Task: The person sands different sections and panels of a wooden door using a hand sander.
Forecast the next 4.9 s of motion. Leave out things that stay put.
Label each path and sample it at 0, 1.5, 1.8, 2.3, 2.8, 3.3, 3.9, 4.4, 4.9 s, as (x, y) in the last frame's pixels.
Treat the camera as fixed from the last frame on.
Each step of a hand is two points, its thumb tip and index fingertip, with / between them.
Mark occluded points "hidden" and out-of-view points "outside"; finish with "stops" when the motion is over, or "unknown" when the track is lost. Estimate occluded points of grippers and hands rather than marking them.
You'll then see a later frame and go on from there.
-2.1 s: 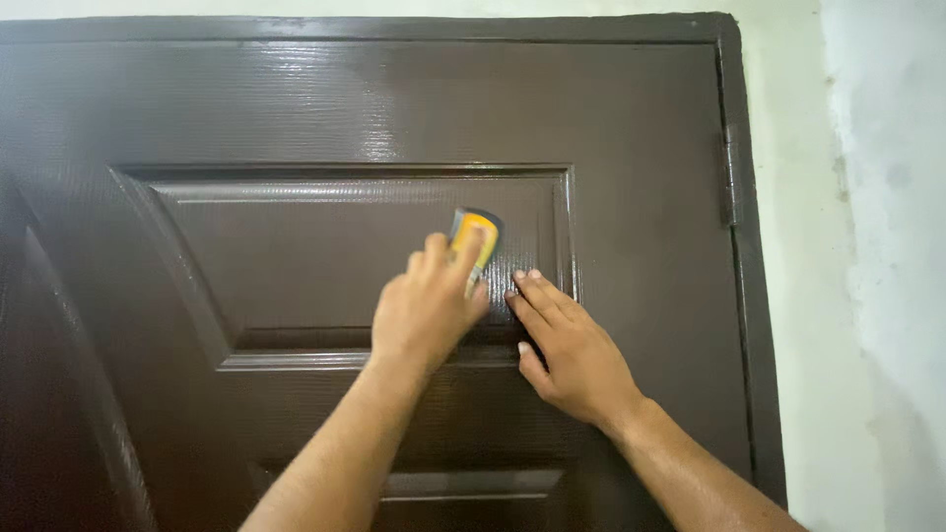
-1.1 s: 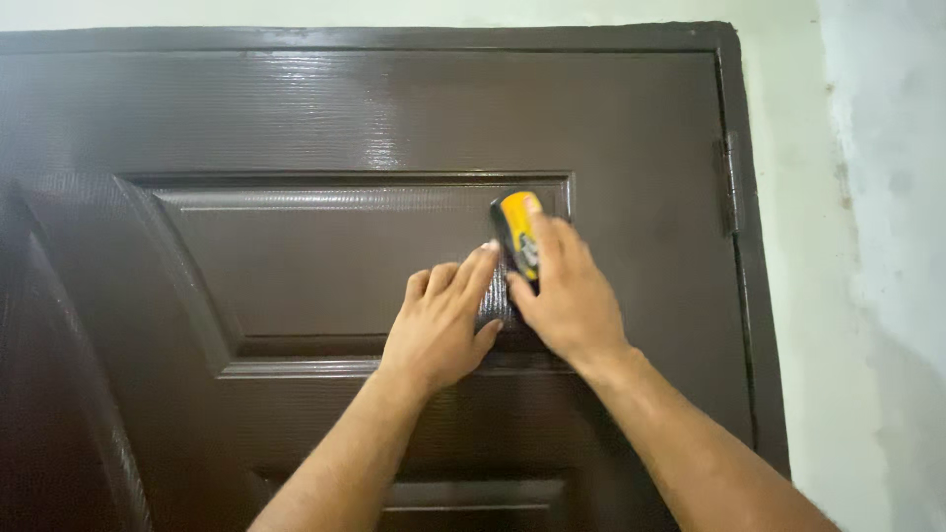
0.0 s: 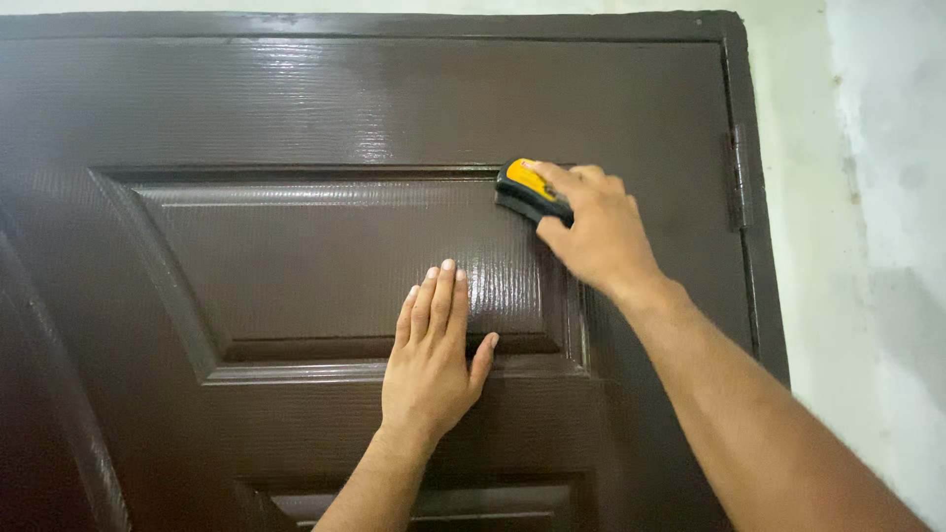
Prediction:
yellow and black hand sander: (542, 197) (515, 341) (534, 358) (615, 295) (628, 359) (619, 391) (653, 372) (667, 388) (719, 303)
left hand: (492, 336)/(458, 273) (439, 345)/(438, 281) (453, 343)/(448, 288) (502, 344)/(495, 302) (516, 337)/(502, 295) (529, 343)/(536, 295) (547, 344)/(548, 298) (577, 340)/(571, 301) (599, 341)/(579, 303)
right hand: (547, 224)/(536, 164) (528, 379)/(496, 330) (549, 396)/(511, 348) (615, 329)/(609, 266) (627, 399)/(608, 335) (627, 432)/(599, 365) (661, 411)/(628, 348) (665, 427)/(643, 366) (703, 334)/(720, 273)

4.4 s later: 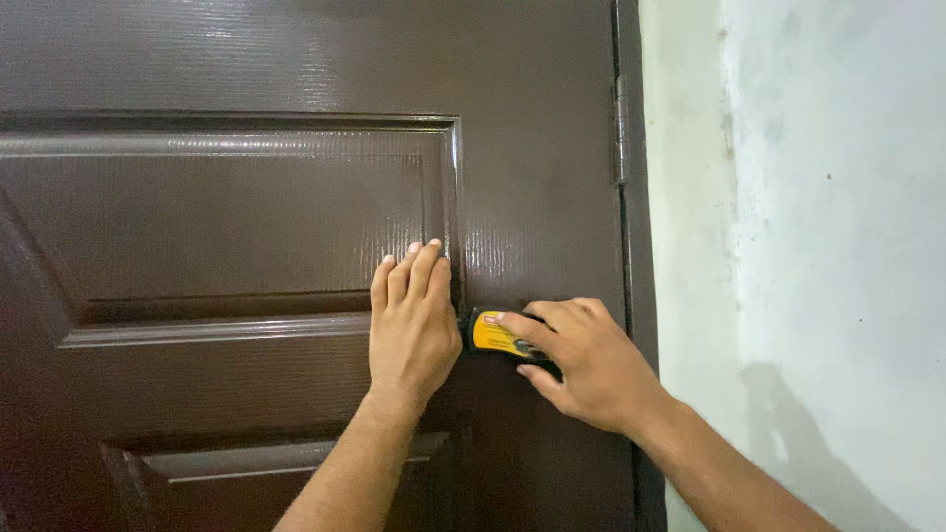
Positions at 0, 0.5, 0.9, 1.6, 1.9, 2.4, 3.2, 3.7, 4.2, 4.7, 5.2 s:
yellow and black hand sander: (517, 337) (569, 255) (584, 306) (584, 332) (594, 258) (586, 268) (592, 254) (534, 273) (549, 203) (542, 202) (525, 214)
left hand: (444, 294)/(440, 256) (463, 295)/(445, 258) (492, 313)/(471, 259) (485, 313)/(472, 264) (489, 295)/(473, 263) (470, 291)/(465, 257) (470, 292)/(460, 253) (459, 284)/(446, 238) (466, 282)/(448, 239) (466, 283)/(448, 241) (460, 282)/(435, 233)
right hand: (515, 374)/(494, 317) (555, 286)/(570, 225) (584, 343)/(584, 287) (581, 366)/(580, 307) (582, 288)/(598, 229) (580, 303)/(584, 241) (579, 288)/(594, 226) (537, 310)/(525, 253) (538, 235)/(555, 175) (535, 231)/(541, 170) (523, 245)/(521, 190)

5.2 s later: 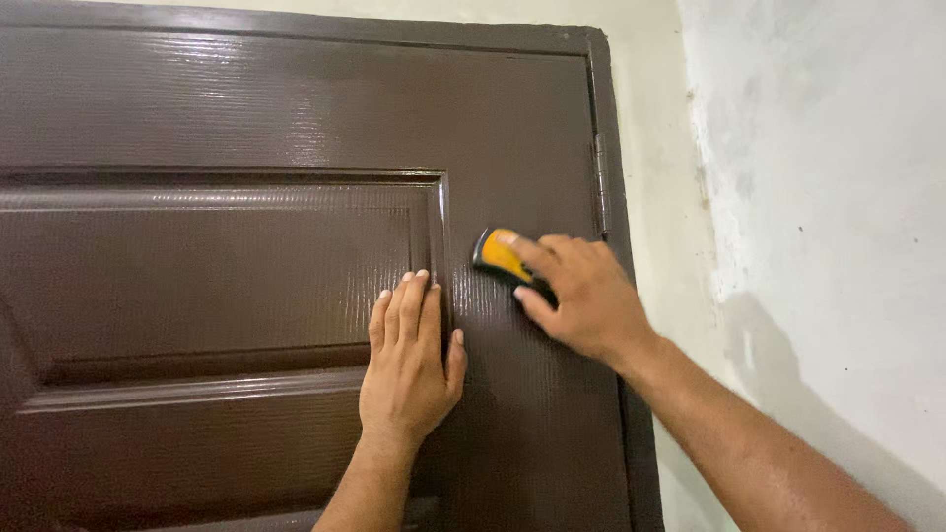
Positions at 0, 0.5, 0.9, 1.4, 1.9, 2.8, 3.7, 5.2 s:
yellow and black hand sander: (517, 265) (483, 265) (543, 196) (531, 243) (527, 347) (582, 371) (536, 434) (522, 479)
left hand: (454, 333)/(428, 284) (454, 336)/(430, 282) (455, 337)/(435, 281) (453, 336)/(433, 282) (434, 343)/(435, 288) (464, 360)/(465, 310) (459, 435)/(446, 373) (448, 467)/(434, 406)
right hand: (517, 295)/(513, 241) (487, 299)/(473, 239) (532, 222)/(551, 166) (525, 278)/(527, 215) (527, 393)/(514, 326) (568, 408)/(595, 348) (530, 490)/(542, 423) outside/(532, 466)

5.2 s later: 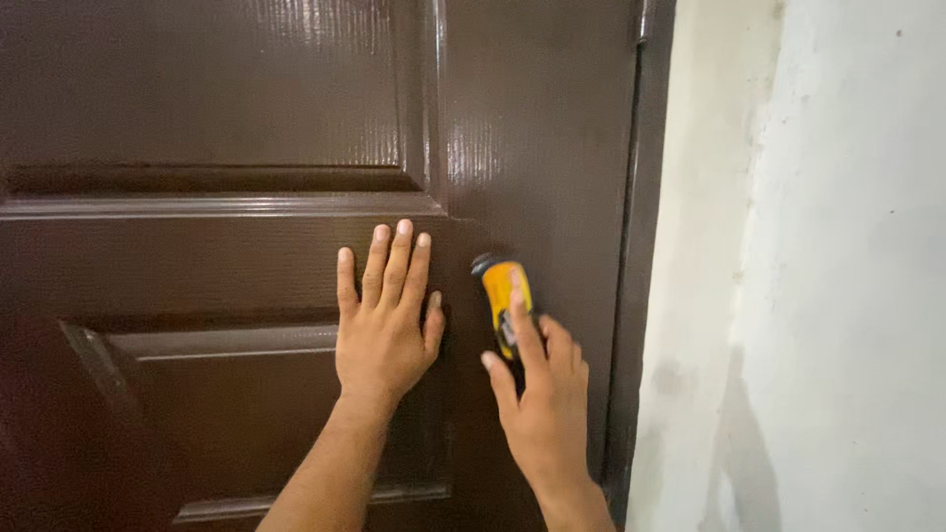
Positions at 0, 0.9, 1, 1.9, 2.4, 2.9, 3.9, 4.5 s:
yellow and black hand sander: (508, 310) (530, 343) (559, 346) (588, 329) (534, 372) (499, 354) (552, 370) (533, 396)
left hand: (435, 296)/(421, 235) (433, 294)/(421, 237) (433, 294)/(421, 238) (434, 294)/(420, 238) (435, 295)/(421, 239) (430, 296)/(420, 241) (444, 312)/(433, 258) (454, 362)/(451, 301)
right hand: (487, 360)/(520, 298) (511, 392)/(541, 342) (531, 392)/(568, 344) (552, 368)/(600, 330) (512, 421)/(546, 371) (479, 411)/(508, 359) (526, 412)/(565, 370) (513, 443)/(543, 393)

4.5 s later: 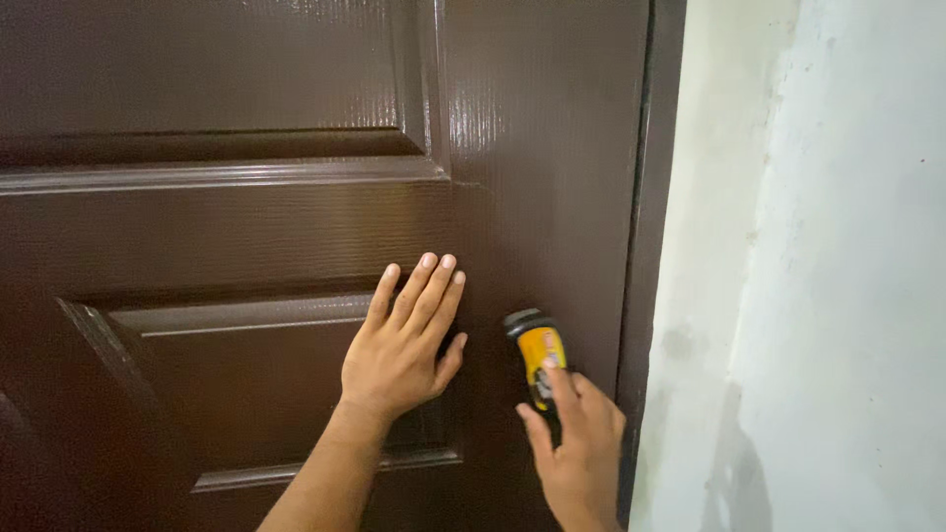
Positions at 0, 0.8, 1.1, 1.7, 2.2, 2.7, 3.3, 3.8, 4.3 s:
yellow and black hand sander: (542, 365) (549, 371) (572, 321) (601, 357) (565, 369) (546, 305) (577, 322) (540, 369) (505, 347)
left hand: (462, 333)/(458, 271) (445, 324)/(448, 275) (446, 324)/(447, 277) (444, 320)/(446, 275) (448, 323)/(447, 277) (445, 322)/(447, 275) (444, 321)/(447, 276) (439, 321)/(446, 276) (437, 327)/(446, 276)
right hand: (523, 412)/(553, 362) (529, 419)/(559, 369) (537, 365)/(583, 320) (570, 395)/(616, 355) (546, 413)/(578, 365) (517, 357)/(554, 309) (545, 367)/(587, 323) (527, 416)/(552, 368) (492, 400)/(515, 349)

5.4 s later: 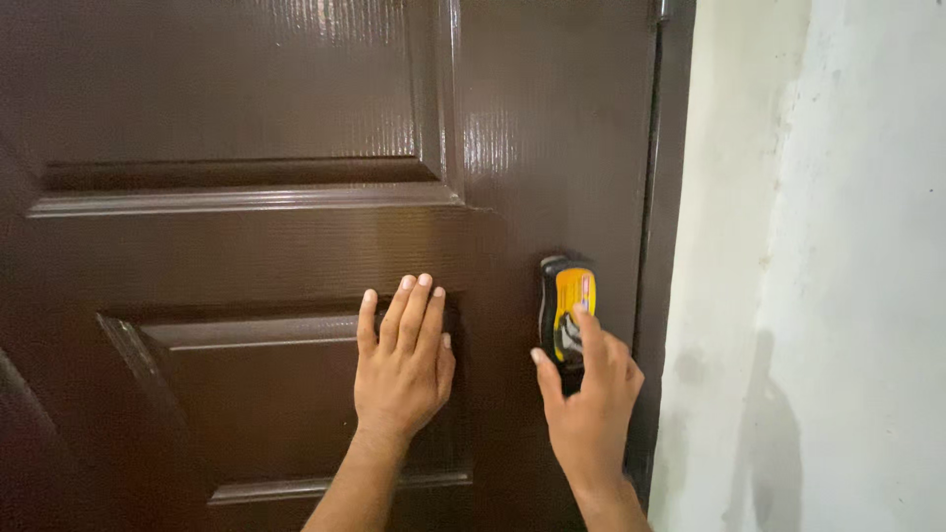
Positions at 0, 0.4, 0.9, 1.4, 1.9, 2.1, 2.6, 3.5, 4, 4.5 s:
yellow and black hand sander: (569, 313) (495, 277) (444, 261) (422, 252) (389, 254) (426, 255) (341, 248) (409, 257) (317, 249) (336, 251)
left hand: (442, 334)/(436, 290) (451, 324)/(430, 278) (468, 295)/(437, 228) (446, 286)/(414, 219) (424, 287)/(381, 220) (453, 290)/(427, 222) (383, 274)/(325, 211) (431, 303)/(408, 229) (368, 278)/(296, 217) (382, 287)/(315, 215)
right hand: (534, 359)/(578, 312) (467, 336)/(499, 275) (508, 323)/(472, 259) (476, 250)/(479, 194) (470, 252)/(475, 194) stops

